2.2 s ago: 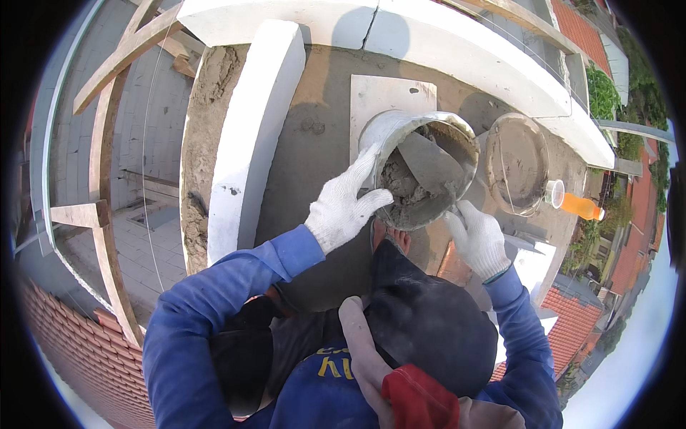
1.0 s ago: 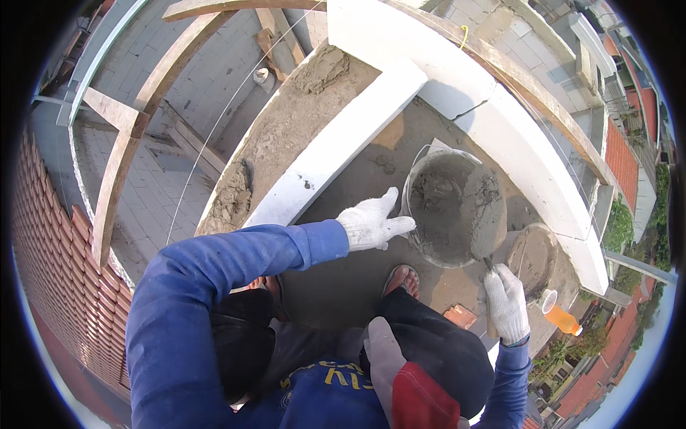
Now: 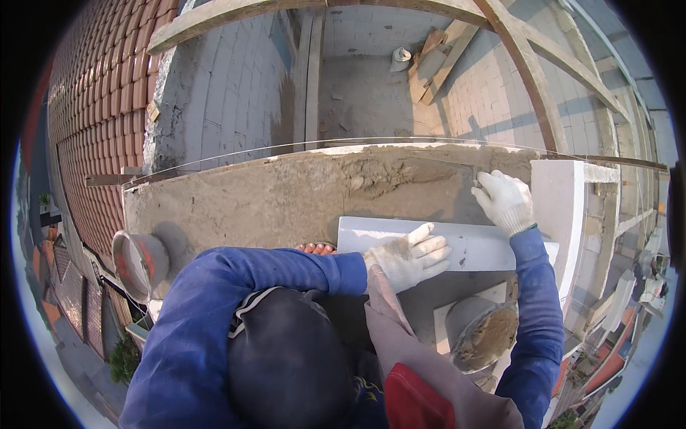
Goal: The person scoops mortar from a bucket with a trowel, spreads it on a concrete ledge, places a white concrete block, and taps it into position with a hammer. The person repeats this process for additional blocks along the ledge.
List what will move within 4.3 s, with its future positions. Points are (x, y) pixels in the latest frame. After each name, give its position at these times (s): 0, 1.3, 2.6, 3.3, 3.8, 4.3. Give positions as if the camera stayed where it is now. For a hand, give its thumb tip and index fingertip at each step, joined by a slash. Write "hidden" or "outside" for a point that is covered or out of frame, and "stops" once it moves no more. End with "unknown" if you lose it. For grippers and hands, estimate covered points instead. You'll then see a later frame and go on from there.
wooden-handled steel trowel: (475, 178) (491, 394) (439, 353) (491, 354) (502, 247) (453, 206)
deep grey mortar bucket: (482, 335) (482, 335) (472, 360) (487, 332) stops
left hand: (421, 272)/(444, 259) (433, 303)/(465, 284) (449, 346)/(474, 323) (456, 327)/(460, 292) (397, 275)/(434, 258) (411, 270)/(431, 259)
right hand: (478, 189)/(486, 184) (504, 393)/(506, 395) (425, 365)/(421, 368) (473, 380)/(460, 377) (494, 265)/(481, 267) (472, 213)/(451, 209)

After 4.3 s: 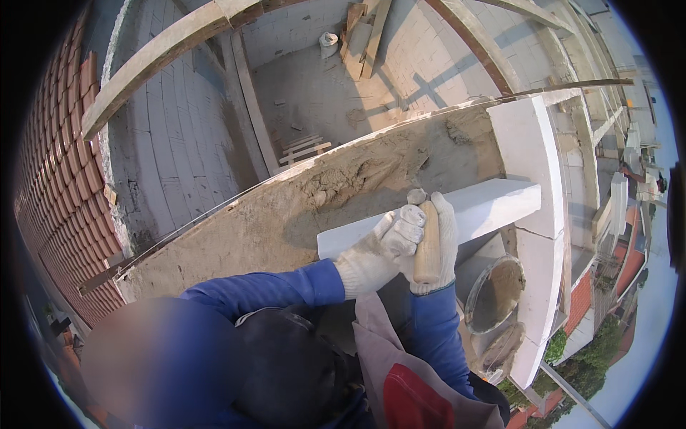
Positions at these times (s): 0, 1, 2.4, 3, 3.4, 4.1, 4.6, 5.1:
wooden-handled steel trowel: (419, 195) (448, 176) (568, 262) (490, 293) (480, 316) (483, 301) stops
deep grey mortar bucket: (492, 295) (492, 295) (492, 295) (500, 304) (496, 322) (500, 298) stops
clear plastic cup: (495, 374) (495, 374) (495, 374) (495, 374) (495, 374) (488, 374) (535, 384) (518, 353)
left hand: (400, 263)/(416, 245) (402, 270)/(415, 252) (402, 282)/(412, 266) (476, 295)/(483, 264) (469, 302)/(488, 277) (484, 274)/(488, 251) (491, 282)/(493, 263) (492, 282)/(493, 262)
right hand: (440, 195)/(418, 199) (463, 212)/(474, 209) (552, 308)/(559, 307) (488, 320)/(492, 318) (473, 339)/(479, 342) (485, 372)/(483, 371) (533, 398)/(535, 396) (513, 368)/(525, 367)

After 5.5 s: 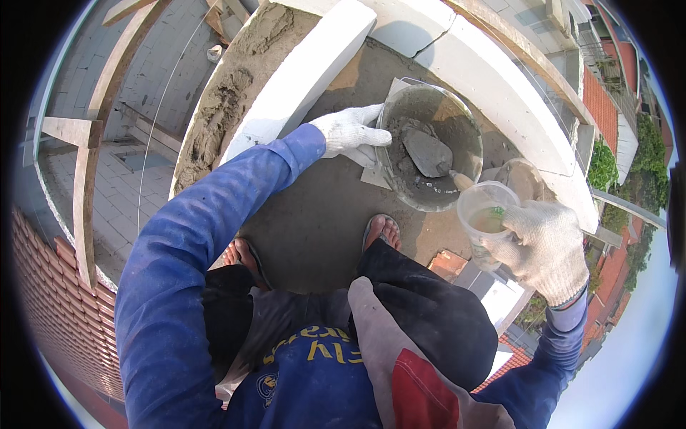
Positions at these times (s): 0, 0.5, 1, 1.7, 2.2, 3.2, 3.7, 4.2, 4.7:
wooden-handled steel trowel: (437, 163) (437, 163) (437, 163) (437, 163) (434, 161) (407, 194) (410, 160) (453, 154) (424, 162)
deep grey mortar bucket: (429, 147) (428, 147) (441, 149) (438, 151) (455, 157) (437, 153) (445, 152) (449, 142) (447, 141)
clear plastic cup: (488, 218) (488, 217) (604, 250) (532, 244) stops
left hand: (392, 139)/(396, 117) (390, 138)/(394, 115) (384, 135)/(381, 118) (385, 146)/(377, 124) (406, 145)/(404, 104) (404, 116)/(404, 97) (404, 114)/(401, 94) (415, 109)/(409, 88) (414, 108)/(411, 89)
right hand: (487, 242)/(513, 232) (491, 244)/(513, 230) (603, 266)/(601, 266) (529, 250)/(532, 251) (437, 200)/(453, 199) (420, 203)/(420, 211) (427, 171)/(403, 181) (447, 197)/(458, 186) (444, 200)/(448, 193)

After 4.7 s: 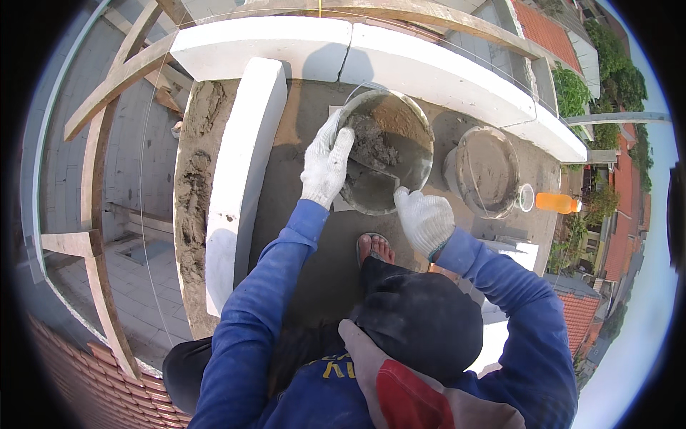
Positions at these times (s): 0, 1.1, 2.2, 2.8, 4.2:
wooden-handled steel trowel: (383, 174) (434, 171) (411, 174) (389, 184) (389, 164)
deep grey mortar bucket: (382, 152) (393, 165) (391, 169) (391, 164) (365, 144)
left hand: (349, 132)/(342, 114) (397, 161)/(387, 132) (356, 159)/(355, 133) (352, 155)/(349, 130) (322, 165)/(318, 166)
right hand: (413, 201)/(415, 193) (443, 184)/(446, 181) (426, 206)/(434, 198) (407, 214)/(411, 216) (417, 190)/(411, 202)

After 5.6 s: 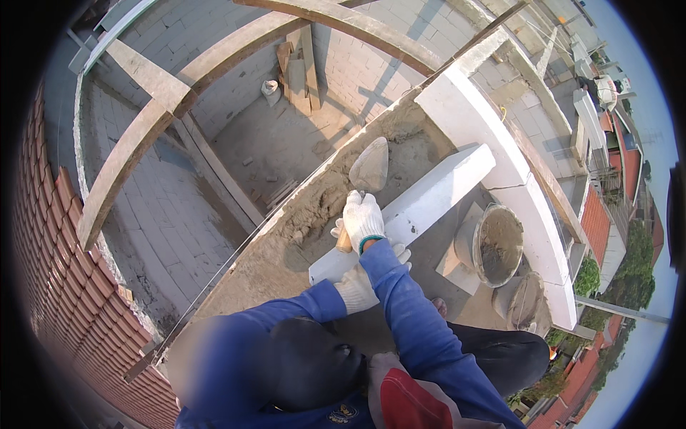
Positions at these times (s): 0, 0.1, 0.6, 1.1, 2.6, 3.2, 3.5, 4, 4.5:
wooden-handled steel trowel: (367, 177) (369, 178) (367, 170) (381, 158) (532, 268) (506, 255) (478, 285) (492, 269) (504, 220)
deep grey mortar bucket: (491, 245) (491, 245) (491, 245) (491, 245) (491, 245) (501, 261) (497, 267) (500, 251) (483, 243)
left hand: (394, 276)/(403, 253) (390, 281)/(392, 253) (387, 276)/(386, 262) (386, 276)/(387, 254) (413, 284)/(415, 268) (477, 260)/(469, 250) (472, 263)/(465, 253) (477, 252)/(470, 242) (423, 250)/(437, 230)
right hand: (353, 192)/(352, 202) (357, 186)/(352, 196) (361, 172)/(355, 175) (385, 157)/(375, 158) (530, 279)/(534, 280) (505, 278)/(504, 277) (482, 301)/(484, 304) (495, 293)/(486, 298) (506, 252)/(500, 258)

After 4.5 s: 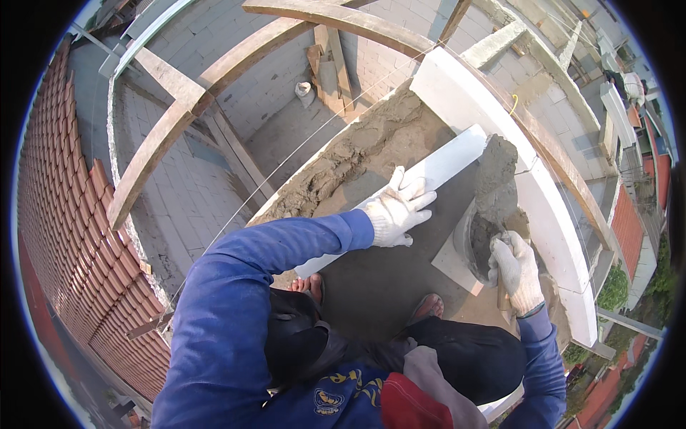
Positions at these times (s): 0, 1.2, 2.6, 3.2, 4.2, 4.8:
wooden-handled steel trowel: (496, 204) (330, 169) (527, 281) (562, 370) outside (548, 321)
deep grey mortar bucket: (482, 242) (482, 242) (485, 235) (538, 314) (515, 412) (515, 412)
white concrete block: (394, 196) (394, 196) (393, 187) (384, 185) (393, 184) (514, 188)
left hand: (410, 236)/(426, 216) (419, 208)/(429, 193) (421, 193)/(410, 139) (415, 181)/(407, 151) (437, 182)/(428, 142) (513, 228)/(524, 153)
right hand: (498, 241)/(493, 249) (329, 163)/(328, 181) (497, 280)/(499, 288) (542, 368)/(540, 370) outside (534, 332)/(525, 332)

